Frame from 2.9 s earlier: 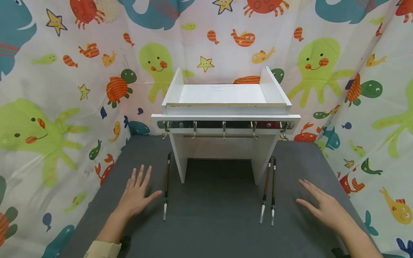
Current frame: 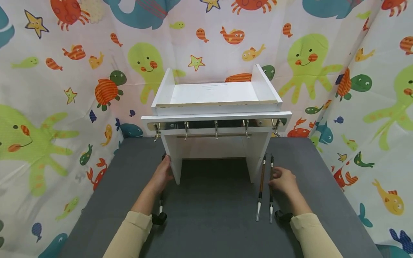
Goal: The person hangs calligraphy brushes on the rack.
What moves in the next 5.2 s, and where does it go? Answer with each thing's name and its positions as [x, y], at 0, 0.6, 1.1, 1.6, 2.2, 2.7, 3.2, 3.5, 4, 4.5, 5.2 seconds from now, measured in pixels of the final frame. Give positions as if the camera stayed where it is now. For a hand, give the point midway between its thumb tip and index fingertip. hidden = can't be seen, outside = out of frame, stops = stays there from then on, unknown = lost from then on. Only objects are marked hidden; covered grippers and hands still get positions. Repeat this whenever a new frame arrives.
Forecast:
brown calligraphy brush with white tip: [272, 188] [278, 184] [279, 176] [282, 171] [284, 169] [276, 172] [267, 175] [257, 179] [251, 184] [250, 184] [250, 180]
right hand: [272, 176] [278, 170] [279, 163] [281, 160] [282, 160] [274, 166] [263, 170] [253, 174] [246, 178] [245, 178] [246, 174]

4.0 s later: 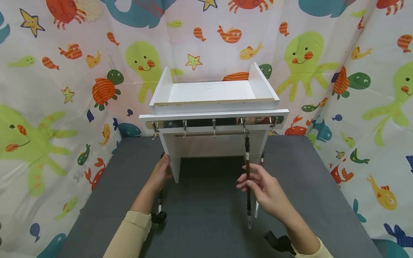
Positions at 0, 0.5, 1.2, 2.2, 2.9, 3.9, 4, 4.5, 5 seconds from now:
brown calligraphy brush with white tip: [248, 181] [248, 181] [250, 177] [241, 161] stops
brown calligraphy brush with white tip: [259, 186] [259, 186] [259, 186] [259, 186] [259, 186] [260, 185] [261, 185] [263, 185] [267, 178]
right hand: [244, 175] [243, 175] [244, 172] [253, 164] [268, 164] [264, 171] [263, 172] [267, 173] [267, 167]

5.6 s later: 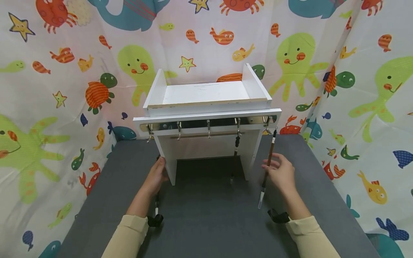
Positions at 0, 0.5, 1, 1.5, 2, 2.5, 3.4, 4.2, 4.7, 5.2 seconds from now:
brown calligraphy brush with white tip: [268, 168] [275, 158] [272, 157] [240, 166] [227, 172] [219, 179] [212, 174] [206, 162] stops
right hand: [269, 159] [275, 151] [271, 153] [239, 165] [226, 171] [217, 175] [212, 171] [225, 165] [269, 143] [262, 140]

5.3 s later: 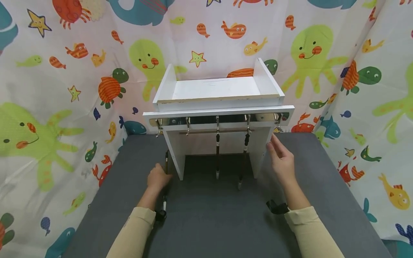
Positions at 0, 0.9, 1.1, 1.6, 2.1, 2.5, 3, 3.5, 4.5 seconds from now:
dark brown calligraphy brush with white tip: [166, 182] [163, 179] [161, 177] [158, 173] [154, 167] [171, 168] [187, 174] [187, 172] [193, 166]
left hand: [169, 171] [167, 171] [165, 167] [160, 165] [158, 163] [175, 167] [191, 173] [191, 171] [199, 168]

